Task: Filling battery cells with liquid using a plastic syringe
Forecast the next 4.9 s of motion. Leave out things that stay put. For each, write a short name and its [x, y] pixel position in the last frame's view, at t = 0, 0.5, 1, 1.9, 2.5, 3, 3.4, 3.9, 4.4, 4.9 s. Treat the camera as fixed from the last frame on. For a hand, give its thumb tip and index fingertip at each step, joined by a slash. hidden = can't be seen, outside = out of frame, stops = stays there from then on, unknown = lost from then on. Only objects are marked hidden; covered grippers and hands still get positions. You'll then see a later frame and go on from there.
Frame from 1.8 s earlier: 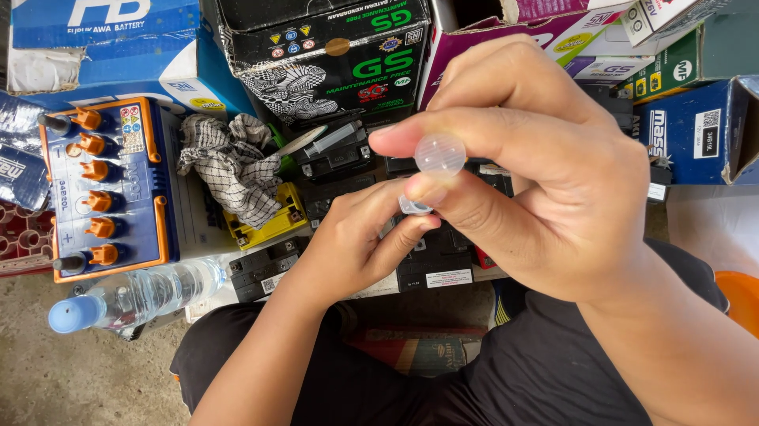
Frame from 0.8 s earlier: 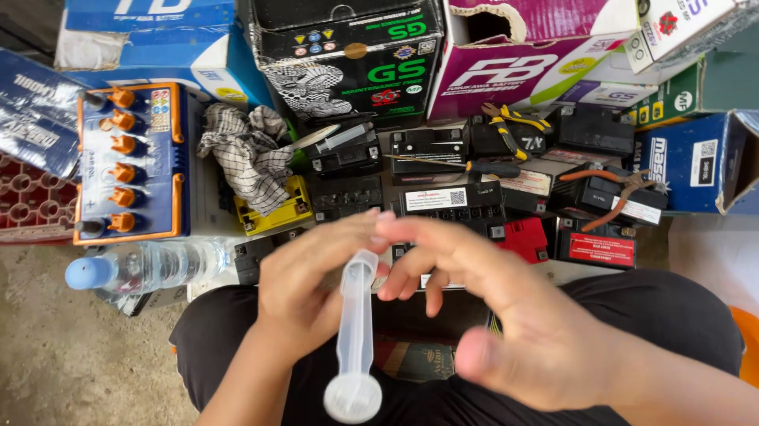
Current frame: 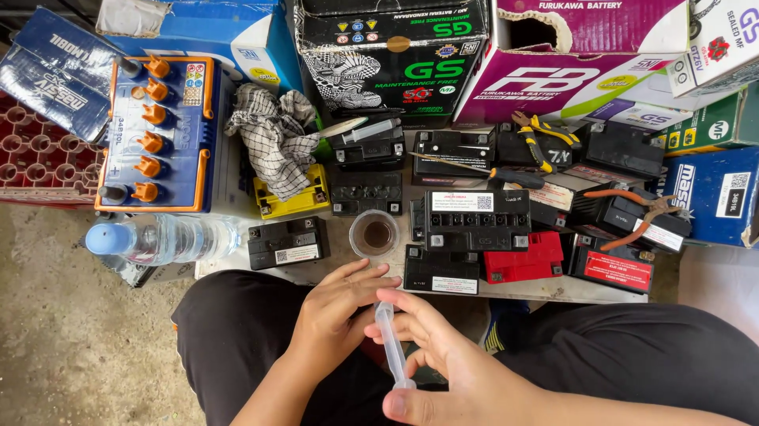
clear plastic syringe with green needle hub: [389, 337] [381, 321] [380, 344] [378, 311] [371, 313] [371, 314] [372, 313] [375, 308] stops
left hand: [390, 316]/[390, 296] [357, 293]/[356, 228] [348, 285]/[358, 221] [364, 272]/[352, 209] [364, 266]/[348, 218] [363, 269]/[348, 218] [364, 267]/[349, 217] [366, 273]/[353, 209] [345, 274]/[334, 198] [297, 210]/[274, 167]
right hand: [390, 403]/[378, 297] [379, 390]/[376, 291] [414, 417]/[376, 325] [377, 402]/[370, 295] [374, 407]/[362, 300] [376, 404]/[363, 305] [377, 397]/[363, 306] [380, 387]/[367, 302] [380, 385]/[369, 299] [378, 380]/[368, 301]

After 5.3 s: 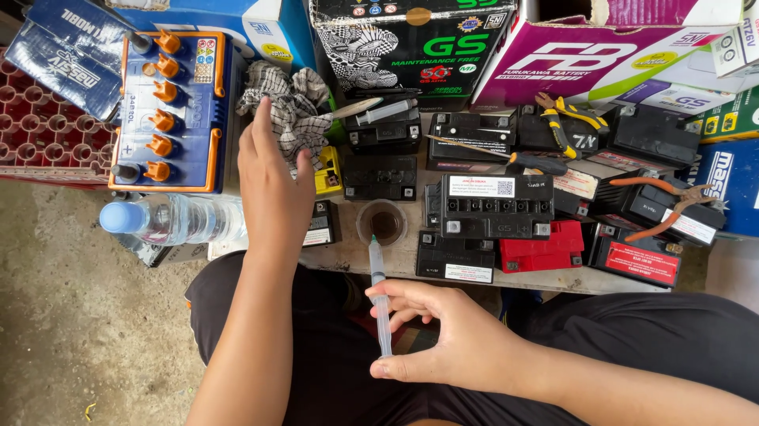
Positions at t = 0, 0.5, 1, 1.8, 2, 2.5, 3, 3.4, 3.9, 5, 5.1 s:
clear plastic syringe with green needle hub: [379, 293] [381, 296] [386, 291] [389, 282] [390, 280] [401, 264] [496, 211] [571, 156] [551, 156] [482, 168] [471, 165]
left hand: [301, 159]/[264, 102] [291, 165]/[267, 108] [293, 166]/[270, 111] [295, 162]/[259, 111] [295, 160]/[259, 111] [292, 154]/[257, 106] [306, 148]/[278, 113] [330, 159]/[312, 124] [335, 162]/[322, 129] [441, 147]/[463, 115] [439, 153]/[459, 123]
right hand: [387, 373]/[372, 297] [389, 374]/[371, 303] [389, 363]/[377, 303] [392, 342]/[382, 306] [392, 333]/[382, 304] [406, 307]/[395, 277] [519, 219]/[498, 179] [632, 133]/[582, 106] [599, 131]/[556, 108] [484, 167]/[449, 140] [467, 173]/[441, 145]

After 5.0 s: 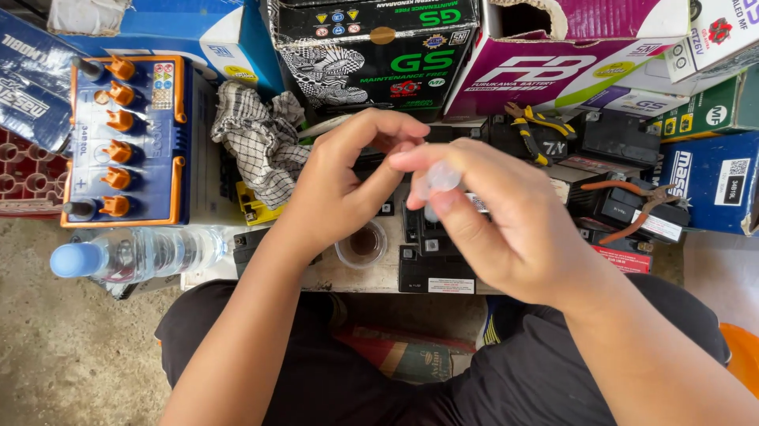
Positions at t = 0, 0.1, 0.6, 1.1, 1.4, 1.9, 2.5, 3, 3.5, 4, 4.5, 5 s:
clear plastic syringe with green needle hub: [436, 192] [426, 188] [430, 185] [428, 176] [430, 174] [431, 174] [434, 175] stops
left hand: [400, 165]/[419, 132] [399, 170]/[416, 139] [400, 202]/[416, 181] [426, 211]/[435, 181] [431, 208]/[437, 183] [433, 207]/[437, 185] [435, 209]/[437, 196] [435, 210]/[439, 189] stops
right hand: [437, 191]/[401, 164] [423, 196]/[394, 169] [427, 181]/[404, 161] [417, 177]/[405, 150] [422, 169]/[410, 149] [423, 166]/[409, 143] [429, 163]/[414, 143] [432, 163]/[416, 143] [432, 161]/[417, 143] [433, 161]/[420, 139] stops

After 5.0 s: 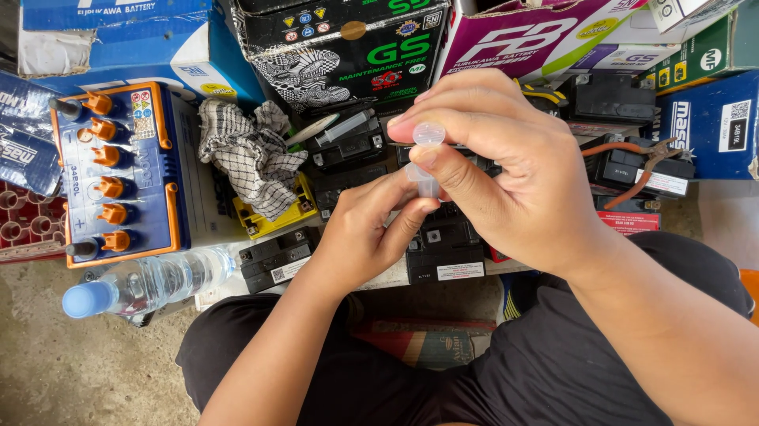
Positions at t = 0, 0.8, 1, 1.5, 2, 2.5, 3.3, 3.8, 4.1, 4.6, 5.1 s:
clear plastic syringe with green needle hub: [425, 173] [427, 173] [427, 173] [427, 172] [428, 171] [431, 171] [434, 171] [435, 171] [435, 171] [434, 172] [442, 173]
left hand: [432, 207]/[436, 183] [435, 208]/[439, 181] [435, 206]/[440, 187] [436, 206]/[441, 181] [438, 206]/[445, 179] [439, 205]/[446, 182] [442, 206]/[449, 189] stops
right hand: [418, 154]/[401, 133] [419, 147]/[406, 131] [419, 146]/[404, 128] [425, 144]/[413, 122] [426, 136]/[415, 113] [425, 129]/[413, 106] [430, 121]/[418, 93] [430, 113]/[423, 88] [428, 117]/[419, 87] [427, 115]/[418, 84] [435, 116]/[433, 80]

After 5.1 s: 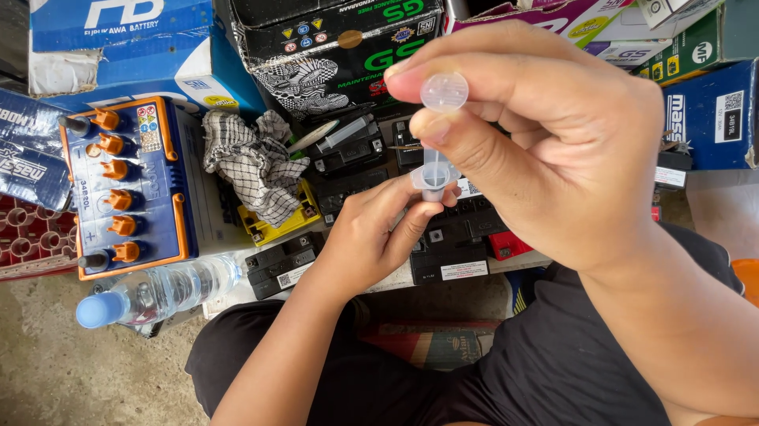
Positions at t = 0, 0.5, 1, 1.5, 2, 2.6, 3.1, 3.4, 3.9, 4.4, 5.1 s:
clear plastic syringe with green needle hub: [434, 174] [392, 161] [372, 334] [392, 371] [384, 347] [376, 347] [373, 343] [371, 343] [377, 338] stops
left hand: [437, 207]/[446, 185] [414, 205]/[425, 184] [391, 301]/[377, 279] [382, 319]/[378, 306] [361, 318]/[360, 272] [321, 278]/[330, 244] [324, 274]/[330, 242] [324, 273]/[330, 241] [339, 271]/[343, 243] [345, 267]/[350, 242] [345, 267]/[350, 240]
right hand: [422, 119]/[418, 85] [446, 175]/[452, 47] outside/[390, 274] outside/[371, 322] outside/[365, 331] outside/[358, 338] outside/[355, 344] outside/[354, 347] [383, 415]/[364, 344] [382, 418]/[367, 351] [383, 413]/[368, 354]

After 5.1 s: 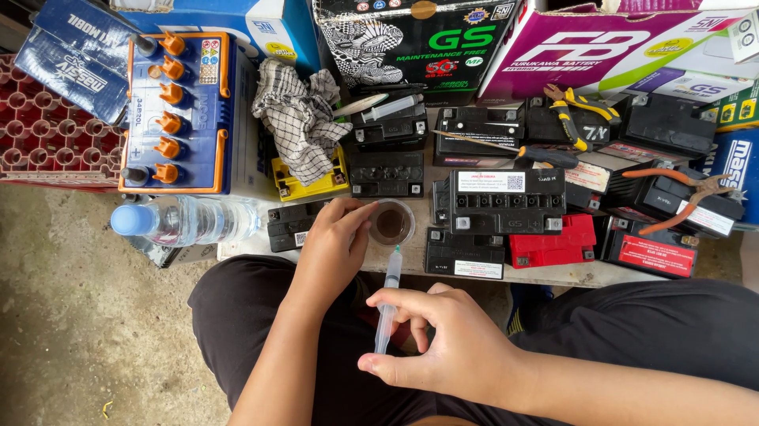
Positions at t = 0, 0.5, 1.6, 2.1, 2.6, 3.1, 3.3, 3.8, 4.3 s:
clear plastic syringe with green needle hub: [388, 299] [385, 298] [392, 264] [490, 204] [576, 156] [566, 158] [558, 161] [559, 155] [561, 142]
left hand: [365, 231]/[377, 206] [366, 230]/[377, 206] [353, 221]/[364, 195] [341, 209]/[349, 186] [349, 213]/[354, 192] [359, 216]/[365, 196] [364, 221]/[372, 200] [449, 253]/[439, 166] [464, 245]/[460, 163]
right hand: [377, 370]/[373, 313] [376, 365]/[369, 318] [388, 311]/[377, 286] [496, 239]/[478, 180] [639, 130]/[583, 108] [609, 135]/[566, 114] [589, 147]/[554, 119] [604, 147]/[594, 76] [616, 124]/[583, 76]

